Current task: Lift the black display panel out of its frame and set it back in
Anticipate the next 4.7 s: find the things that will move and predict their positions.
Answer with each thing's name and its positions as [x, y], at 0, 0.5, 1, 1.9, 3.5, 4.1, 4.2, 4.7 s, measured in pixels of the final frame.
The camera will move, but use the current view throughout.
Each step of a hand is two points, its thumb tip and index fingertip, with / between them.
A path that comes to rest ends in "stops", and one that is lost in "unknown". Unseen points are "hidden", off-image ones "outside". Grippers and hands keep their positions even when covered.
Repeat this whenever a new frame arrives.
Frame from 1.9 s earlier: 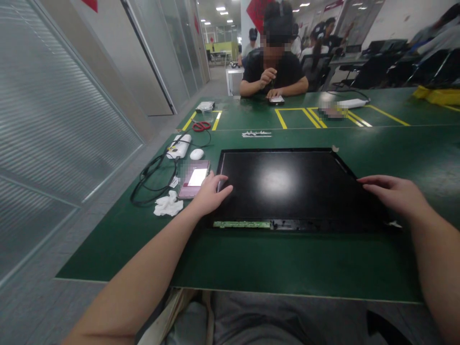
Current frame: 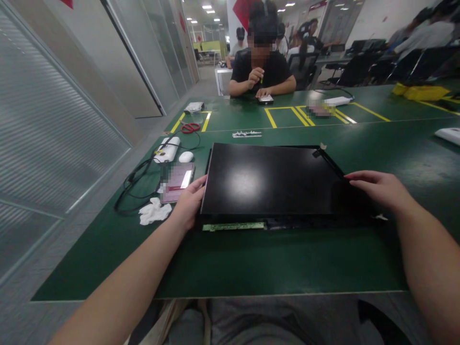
black display panel: [275, 179] [274, 180] [272, 178] [276, 170] [358, 134] [392, 151] [392, 152] [389, 152]
left hand: [217, 185]/[211, 174] [214, 182]/[217, 177] [221, 190]/[219, 173] [222, 190]/[215, 165] [202, 179]/[202, 173] [230, 202]/[230, 194] [232, 208]/[235, 202] [242, 241]/[253, 227]
right hand: [350, 183]/[346, 180] [349, 182]/[345, 180] [348, 183]/[344, 180] [346, 176]/[344, 175] [459, 158]/[455, 153] [427, 165]/[443, 165] [421, 167]/[437, 167] unknown

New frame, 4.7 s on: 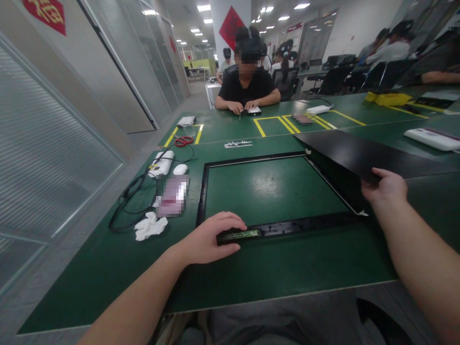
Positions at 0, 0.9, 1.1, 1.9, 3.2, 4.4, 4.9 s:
black display panel: [363, 153] [360, 153] [360, 153] [330, 140] [251, 182] [260, 187] [258, 186]
left hand: [239, 248]/[248, 232] [234, 246]/[248, 236] [234, 247]/[250, 235] [199, 188]/[203, 185] [188, 191]/[192, 172] [204, 202]/[201, 184] [201, 199]/[199, 182]

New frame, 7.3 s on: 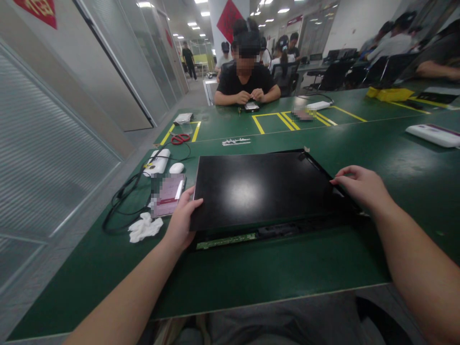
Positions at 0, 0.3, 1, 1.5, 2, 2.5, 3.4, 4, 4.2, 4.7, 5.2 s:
left hand: [205, 200]/[202, 187] [205, 201]/[201, 187] [206, 200]/[202, 185] [207, 199]/[205, 183] [207, 199]/[206, 182] [206, 199]/[206, 182] [207, 200]/[206, 183] [209, 200]/[207, 182] [209, 200]/[207, 183] [209, 199]/[206, 183] [210, 207]/[207, 195]

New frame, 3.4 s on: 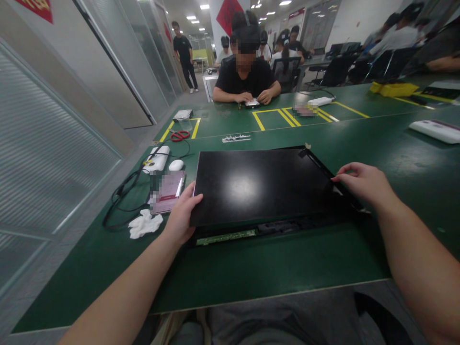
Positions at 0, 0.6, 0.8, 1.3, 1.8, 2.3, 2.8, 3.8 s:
left hand: [207, 196]/[206, 179] [209, 196]/[207, 179] [209, 196]/[207, 180] [209, 196]/[206, 180] [210, 204]/[207, 192] [212, 208]/[205, 198] [207, 207]/[205, 197] [209, 232]/[212, 221]

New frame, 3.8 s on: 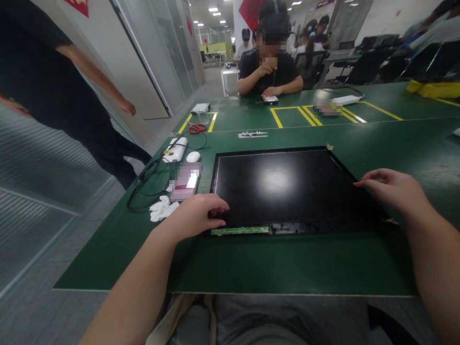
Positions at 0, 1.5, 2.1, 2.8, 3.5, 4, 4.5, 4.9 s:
left hand: [222, 223]/[226, 214] [221, 221]/[232, 218] [224, 206]/[228, 204] [228, 223]/[236, 206] [226, 218]/[244, 210] [225, 204]/[227, 188] [218, 200]/[218, 192] [211, 200]/[220, 190]

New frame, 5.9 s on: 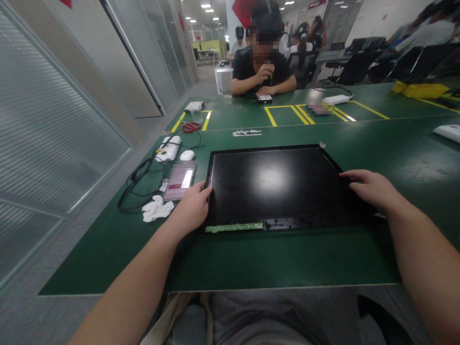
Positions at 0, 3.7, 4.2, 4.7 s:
black display panel: [276, 183] [353, 136] [373, 143] [393, 150]
left hand: [205, 199]/[215, 189] [215, 182]/[208, 182] [217, 186]/[212, 185] [218, 190]/[214, 189]
right hand: [351, 184]/[338, 178] [411, 162]/[418, 160] unknown

